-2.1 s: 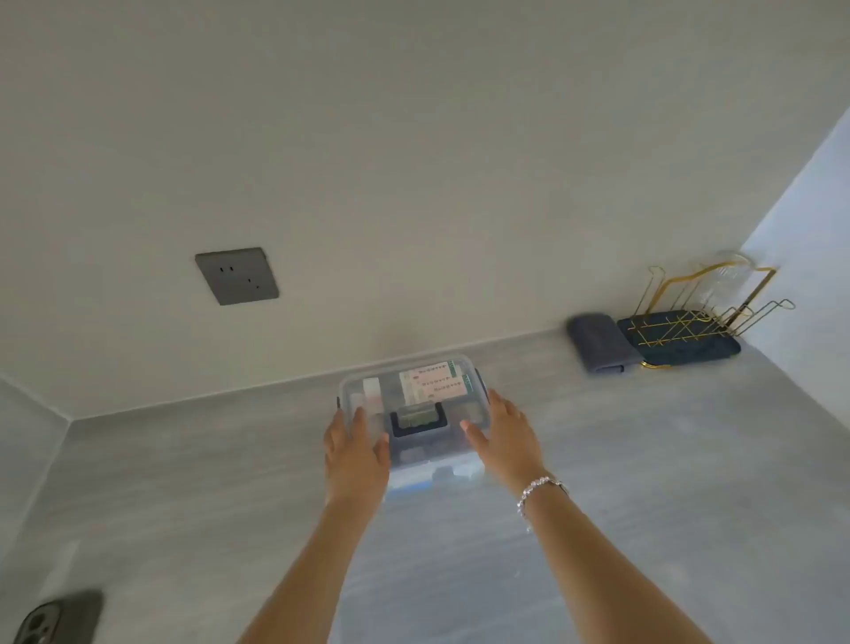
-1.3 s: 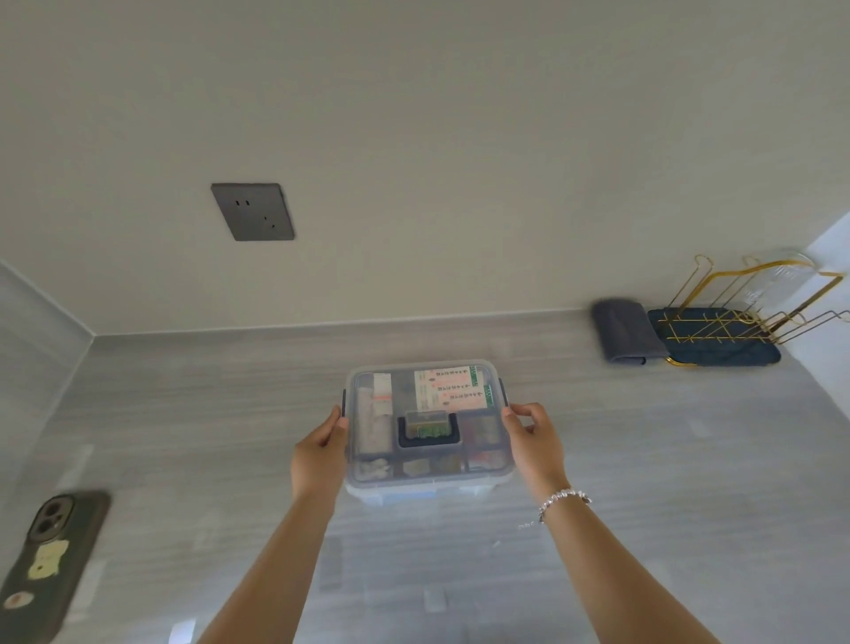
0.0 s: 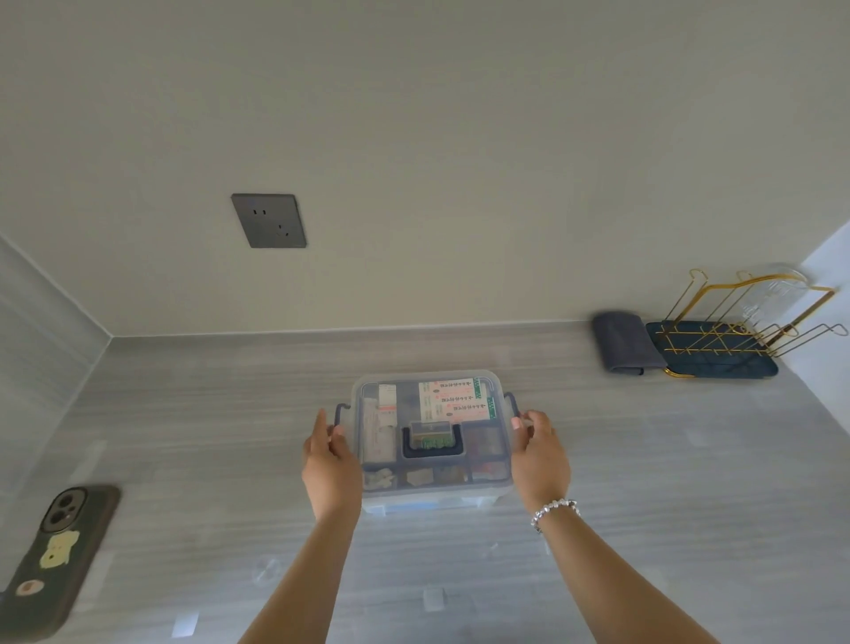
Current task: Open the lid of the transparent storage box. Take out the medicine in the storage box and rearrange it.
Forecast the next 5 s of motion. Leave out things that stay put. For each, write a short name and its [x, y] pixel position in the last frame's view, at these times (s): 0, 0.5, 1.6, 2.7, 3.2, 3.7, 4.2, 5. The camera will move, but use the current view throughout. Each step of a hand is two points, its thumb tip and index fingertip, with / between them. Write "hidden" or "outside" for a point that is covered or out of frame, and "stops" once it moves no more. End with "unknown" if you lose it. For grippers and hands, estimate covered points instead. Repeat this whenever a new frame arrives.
clear lid with blue handle: [430, 432] [430, 427] [682, 412] [621, 435] [599, 430] stops
left hand: [335, 428]/[324, 409] [362, 415]/[341, 401] [593, 368]/[588, 398] [579, 433]/[557, 417] [456, 421]/[457, 408] [366, 436]/[360, 412] [361, 418]/[360, 425] [359, 403]/[350, 385]
right hand: [522, 419]/[521, 415] [496, 423]/[514, 403] [755, 407]/[745, 436] [661, 439]/[660, 433] [530, 428]/[523, 418] [502, 431]/[507, 420] [501, 423]/[501, 428] [506, 419]/[509, 425]

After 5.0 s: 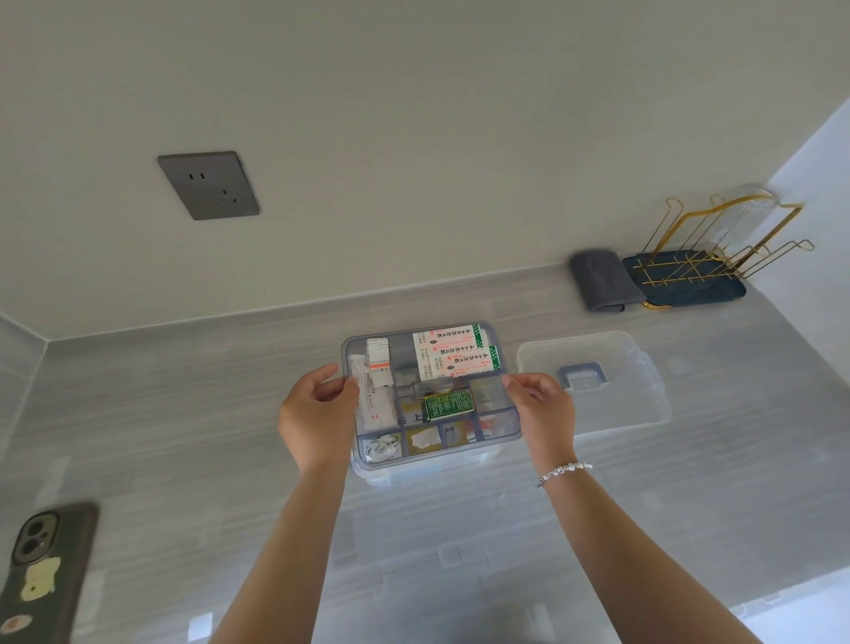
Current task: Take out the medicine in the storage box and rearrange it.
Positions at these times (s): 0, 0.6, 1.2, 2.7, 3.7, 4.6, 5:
blue divided tray with bandages: [430, 394] [614, 421] [663, 481] [629, 439] stops
yellow medicine box: hidden [411, 429] [411, 429] [411, 429] [411, 429] [427, 415] [493, 417]
left hand: [351, 381]/[338, 362] [532, 397]/[513, 383] [593, 467]/[581, 458] [560, 434]/[558, 430] [459, 406]/[464, 401] [402, 388]/[404, 376] [449, 387]/[451, 378]
right hand: [505, 375]/[509, 381] [686, 393]/[680, 392] [715, 457]/[705, 454] [680, 415]/[669, 414] [522, 395]/[520, 385] [460, 389]/[455, 383] [533, 392]/[519, 379]

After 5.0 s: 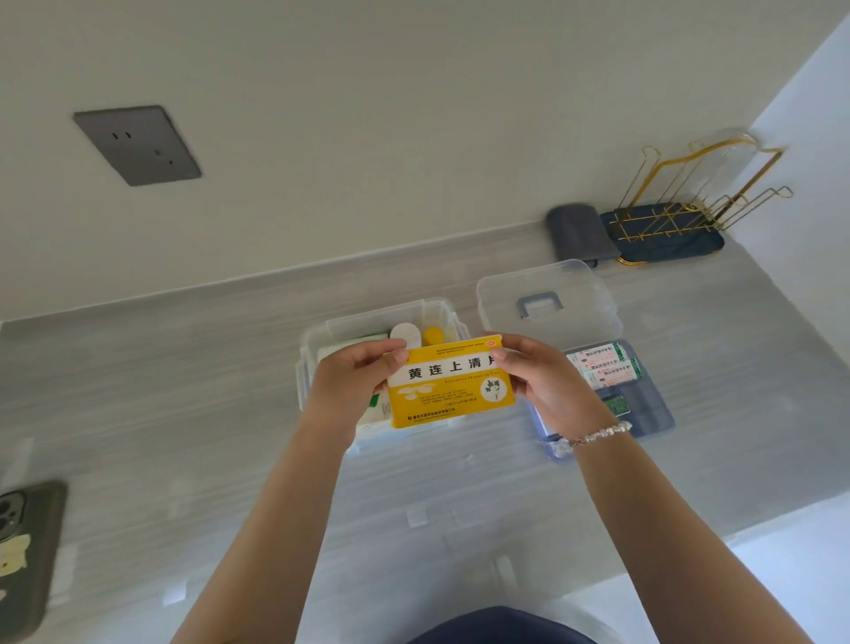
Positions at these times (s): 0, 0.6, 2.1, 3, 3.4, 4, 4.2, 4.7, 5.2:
yellow medicine box: [449, 381] [609, 495] [612, 488] stops
green and white medicine box: [369, 402] [369, 402] [369, 402] [378, 388] [419, 373] [517, 382] [540, 383] [592, 411] [617, 484]
left hand: [403, 353]/[407, 344] [575, 479]/[568, 475] [389, 380]/[398, 387] [359, 377]/[350, 361] [388, 367]/[375, 340] [477, 378]/[472, 344] [507, 378]/[502, 345] [562, 404]/[552, 377] [582, 477]/[562, 449]
right hand: [492, 355]/[480, 343] [636, 467]/[630, 465] [440, 389]/[435, 378] [392, 374]/[399, 374] [452, 355]/[447, 340] [570, 367]/[548, 367] [595, 376]/[577, 370] [637, 396]/[619, 408] [658, 471]/[659, 489]

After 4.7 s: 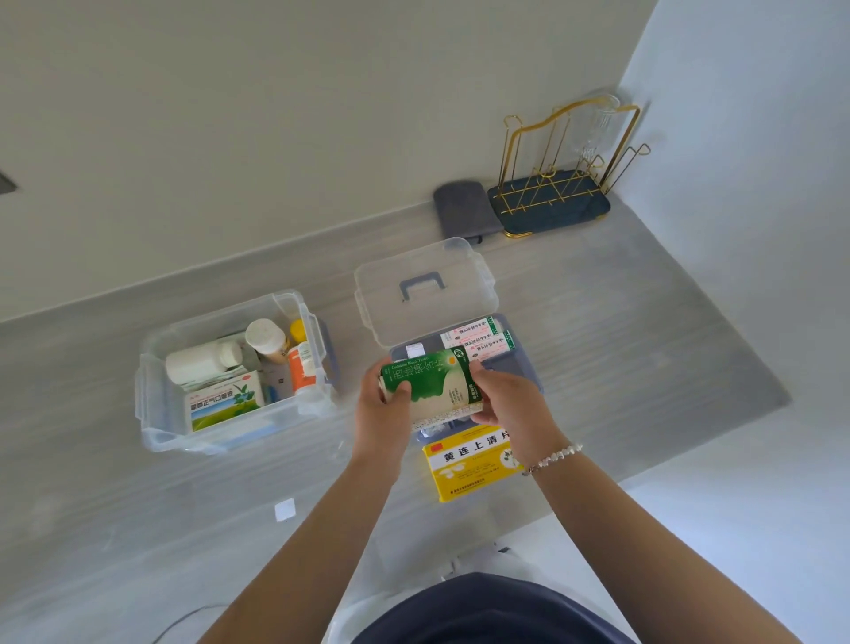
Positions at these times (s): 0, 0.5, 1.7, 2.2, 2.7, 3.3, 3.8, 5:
green and white medicine box: [432, 388] [479, 456] stops
medicine box with landscape picture: [224, 401] [224, 401] [224, 401] [224, 401] [230, 403] [232, 410] [230, 411] [382, 369]
large white pill bottle: [202, 361] [202, 361] [202, 361] [202, 361] [202, 361] [217, 362] [210, 361] [311, 398]
left hand: [401, 384]/[394, 358] [444, 454]/[430, 429] [281, 394]/[286, 387] [221, 374]/[224, 369] [201, 374]/[194, 350] [216, 366]/[218, 339] [208, 371]/[209, 335] [313, 379]/[313, 360]
right hand: [471, 368]/[462, 382] [518, 439]/[523, 458] [319, 383]/[312, 383] [250, 372]/[261, 382] [238, 379]/[259, 388] [240, 381]/[249, 386] [230, 392]/[244, 390] [403, 341]/[408, 359]

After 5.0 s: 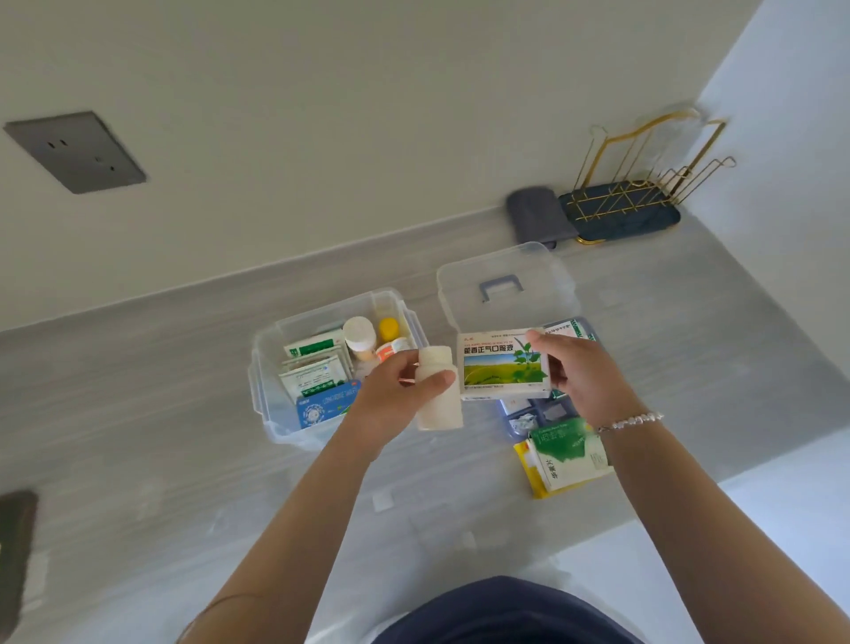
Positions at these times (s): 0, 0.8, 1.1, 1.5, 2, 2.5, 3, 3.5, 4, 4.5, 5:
medicine box with landscape picture: [503, 364] [590, 418] [588, 428] [588, 444] [584, 444] stops
large white pill bottle: [437, 389] [498, 430] [488, 412] [492, 422] stops
blue and green loratadine box: [328, 404] [328, 404] [328, 404] [328, 404] [328, 404] [328, 404] [328, 404] [341, 403] [334, 404] [343, 376] [320, 486]
left hand: [447, 370]/[435, 352] [496, 428]/[508, 398] [502, 423]/[487, 387] [513, 429]/[493, 389] [560, 448]/[545, 415] [501, 391]/[503, 378] [337, 350]/[356, 353] [331, 373]/[335, 367] [322, 378]/[329, 362] [307, 377]/[300, 351] [284, 492]/[279, 473]
right hand: [527, 337]/[524, 355] [615, 400]/[604, 408] [607, 404]/[594, 412] [599, 406]/[590, 424] [593, 409]/[585, 394] [569, 366]/[557, 352] [406, 338]/[395, 326] [355, 381]/[352, 382] [336, 383]/[349, 388] [370, 351]/[367, 352] [344, 453]/[348, 446]

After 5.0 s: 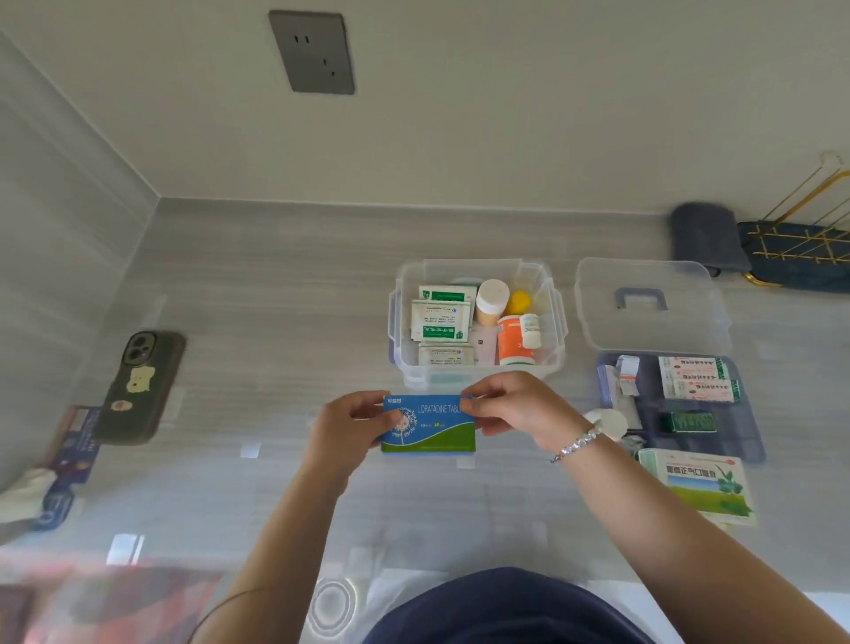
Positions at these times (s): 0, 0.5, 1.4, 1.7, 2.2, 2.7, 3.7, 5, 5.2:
medicine box with landscape picture: [699, 485] [699, 485] [699, 485] [699, 485] [695, 480] [710, 466] [517, 315] [562, 322] [547, 320]
blue and green loratadine box: [428, 424] [389, 483] stops
left hand: [395, 417]/[392, 398] [367, 474]/[358, 456] [525, 438]/[533, 435] [624, 455]/[633, 457] [670, 472]/[663, 458] [680, 463]/[667, 425] [451, 302]/[463, 299] [468, 351]/[462, 342] [455, 347]/[455, 342]
right hand: [459, 403]/[459, 398] [415, 471]/[425, 463] [545, 431]/[543, 437] [659, 448]/[656, 453] [719, 473]/[730, 460] [736, 455]/[734, 447] [539, 313]/[556, 300] [589, 318]/[602, 301] [567, 313]/[579, 298]

